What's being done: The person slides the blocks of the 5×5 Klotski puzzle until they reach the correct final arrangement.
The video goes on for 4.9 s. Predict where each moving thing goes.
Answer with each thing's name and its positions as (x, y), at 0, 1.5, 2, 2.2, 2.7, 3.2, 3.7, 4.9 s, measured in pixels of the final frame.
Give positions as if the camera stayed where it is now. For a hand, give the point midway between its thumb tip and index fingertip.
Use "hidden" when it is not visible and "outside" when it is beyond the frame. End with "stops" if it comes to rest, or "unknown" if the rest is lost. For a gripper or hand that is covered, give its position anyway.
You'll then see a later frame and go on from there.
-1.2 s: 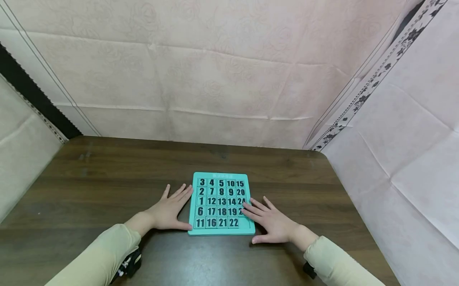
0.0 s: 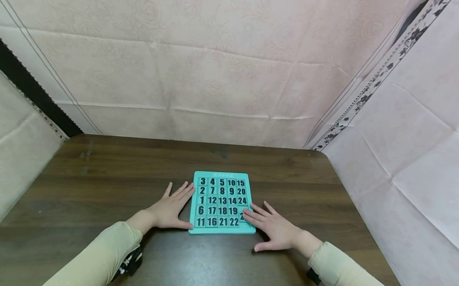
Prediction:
teal tile number 24: (242, 201) (243, 201) (243, 202) (243, 202) (243, 207) (243, 211) stops
right hand: (246, 231) (245, 219) unknown

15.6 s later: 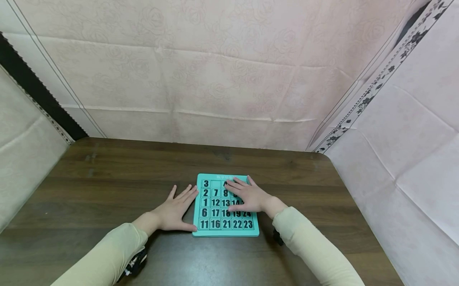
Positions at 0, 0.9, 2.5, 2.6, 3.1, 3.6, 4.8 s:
teal tile number 3: (206, 184) (207, 183) hidden hidden (216, 184) stops

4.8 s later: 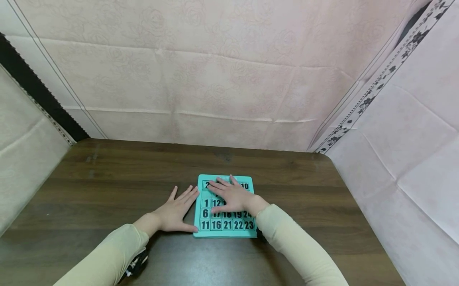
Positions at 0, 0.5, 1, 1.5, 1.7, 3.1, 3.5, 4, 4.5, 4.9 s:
teal tile number 1: (206, 203) (206, 203) hidden hidden hidden hidden (207, 193) stops

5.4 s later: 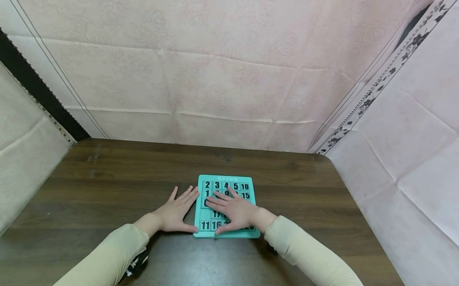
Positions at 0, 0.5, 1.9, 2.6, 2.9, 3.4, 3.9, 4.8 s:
teal tile number 11: (205, 226) hidden hidden hidden (206, 214) stops

